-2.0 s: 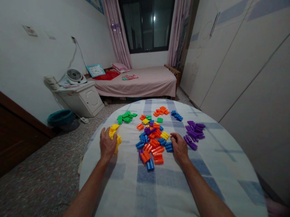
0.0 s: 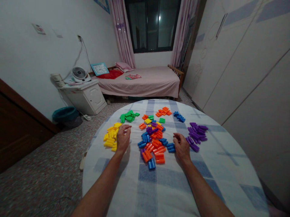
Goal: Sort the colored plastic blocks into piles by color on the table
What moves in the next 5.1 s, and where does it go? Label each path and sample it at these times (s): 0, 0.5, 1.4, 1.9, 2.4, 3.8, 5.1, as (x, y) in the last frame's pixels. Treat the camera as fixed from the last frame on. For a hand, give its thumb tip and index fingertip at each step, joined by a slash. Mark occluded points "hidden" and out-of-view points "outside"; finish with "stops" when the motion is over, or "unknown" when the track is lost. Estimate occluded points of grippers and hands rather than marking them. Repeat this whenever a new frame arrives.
orange plastic block: (159, 127) (159, 127) (156, 126) (155, 126) (165, 120) hidden hidden
green plastic block: (151, 117) (151, 117) (151, 117) (151, 117) (151, 117) (150, 117) (160, 121)
left hand: (128, 129)/(130, 127) (136, 131)/(139, 129) stops
right hand: (175, 138)/(173, 135) (164, 143)/(161, 142) (161, 134)/(159, 129) (161, 135)/(155, 129) (167, 117)/(166, 113) (152, 118)/(150, 115) (178, 134)/(177, 130)

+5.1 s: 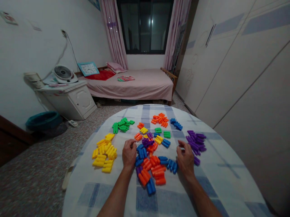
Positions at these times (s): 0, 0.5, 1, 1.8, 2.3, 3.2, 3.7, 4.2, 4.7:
orange plastic block: (154, 146) (154, 146) (154, 146) (158, 149) (166, 139) (161, 124) hidden hidden hidden
bunch of blue blocks: (169, 164) (169, 164) (169, 164) (169, 164) (169, 164) (169, 164) (167, 164) (167, 158) (172, 167)
left hand: (134, 144)/(137, 142) (146, 147)/(146, 139) (146, 150)/(147, 141) (140, 144)/(141, 138) (135, 141)/(137, 139) (134, 139)/(137, 140) (138, 140)/(142, 139) stops
right hand: (179, 147)/(177, 141) (175, 150)/(172, 147) (162, 157)/(159, 149) (156, 152)/(157, 144) (165, 142)/(165, 136) (173, 144)/(172, 138) (168, 160)/(166, 153) (168, 161)/(164, 155) (171, 171)/(166, 161)

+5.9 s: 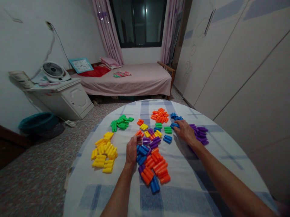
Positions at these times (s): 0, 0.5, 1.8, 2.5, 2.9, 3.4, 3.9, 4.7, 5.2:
green plastic block: (159, 125) (159, 125) (159, 125) (159, 133) (170, 134) (171, 137) (150, 126) (128, 133) (128, 133)
green plastic block: (168, 130) (168, 130) (168, 130) (170, 132) (171, 133) (171, 136) (153, 127) (129, 128) (129, 128)
blue plastic block: (168, 139) (167, 138) (174, 126) hidden hidden hidden hidden hidden hidden
bunch of blue blocks: (144, 149) (144, 149) (144, 149) (144, 149) (144, 149) (144, 149) (144, 149) (140, 150) (137, 151)
left hand: (135, 136)/(141, 136) (135, 136)/(141, 136) (133, 136)/(140, 137) (132, 136)/(139, 137) (132, 136)/(139, 137) (126, 137)/(133, 136) stops
right hand: (175, 127)/(174, 124) (166, 138)/(165, 135) (175, 122)/(174, 117) (160, 133)/(159, 131) (170, 137)/(167, 129) (171, 138)/(169, 134) (149, 120)/(147, 122) (143, 152)/(141, 149) (137, 155)/(137, 149)

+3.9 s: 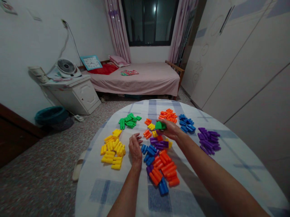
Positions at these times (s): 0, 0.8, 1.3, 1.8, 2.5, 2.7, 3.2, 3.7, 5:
green plastic block: (159, 126) (136, 131) stops
green plastic block: (162, 127) (138, 126) stops
bunch of blue blocks: (150, 151) (148, 149) (146, 151) (183, 131) (185, 132) hidden hidden hidden hidden
blue plastic block: (150, 160) (150, 160) (150, 160) (150, 160) (145, 161) (155, 152) hidden hidden hidden
blue plastic block: (163, 187) (163, 187) (163, 187) (163, 187) (163, 187) (163, 187) (158, 189) (159, 195) (176, 134)
left hand: (133, 136)/(139, 134) (134, 135)/(140, 134) (134, 135)/(139, 134) (134, 135)/(139, 133) (133, 135)/(139, 134) (133, 135)/(139, 134) (133, 135)/(140, 134) (134, 136)/(141, 135) (142, 138)/(143, 136)
right hand: (159, 120)/(156, 122) (151, 152)/(149, 148) (145, 155)/(145, 149) (181, 133)/(182, 127) (147, 162)/(147, 160) (156, 155)/(152, 152) (160, 191)/(158, 179) (163, 197)/(159, 190) (173, 177)/(169, 162)

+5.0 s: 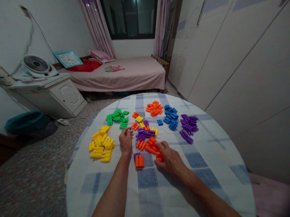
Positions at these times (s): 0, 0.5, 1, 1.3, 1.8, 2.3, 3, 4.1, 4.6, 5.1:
bunch of orange blocks: (156, 151) (154, 151) (151, 152) (162, 147) (157, 112) hidden hidden hidden hidden hidden
orange plastic block: hidden hidden hidden hidden hidden (163, 115) (163, 115) (162, 116) (153, 112) (143, 113)
right hand: (159, 159)/(155, 147) (157, 156)/(154, 147) (156, 158)/(152, 152) (163, 151)/(160, 146) (157, 115)/(159, 111) (146, 124)/(145, 119) (153, 135)/(152, 132) (162, 117)/(163, 116) (150, 115)/(149, 110) (139, 138)/(138, 132)

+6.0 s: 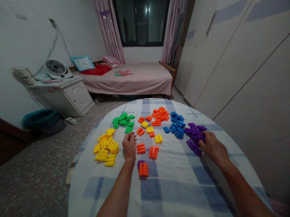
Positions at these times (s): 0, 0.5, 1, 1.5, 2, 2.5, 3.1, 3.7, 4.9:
orange plastic block: (144, 169) (144, 169) (144, 169) (144, 169) (144, 169) (145, 168) (152, 158) (151, 156) hidden
left hand: (133, 136)/(134, 133) (133, 136)/(134, 133) (135, 136)/(136, 133) (138, 138)/(140, 135) (135, 147)/(138, 144) (141, 166)/(143, 160) (146, 171)/(148, 160) stops
right hand: (200, 138)/(202, 133) (188, 136)/(188, 132) (156, 140)/(157, 137) (168, 151)/(166, 143) (170, 151)/(166, 146) (145, 175)/(142, 165) (154, 161)/(149, 155) (151, 160)/(150, 153) unknown

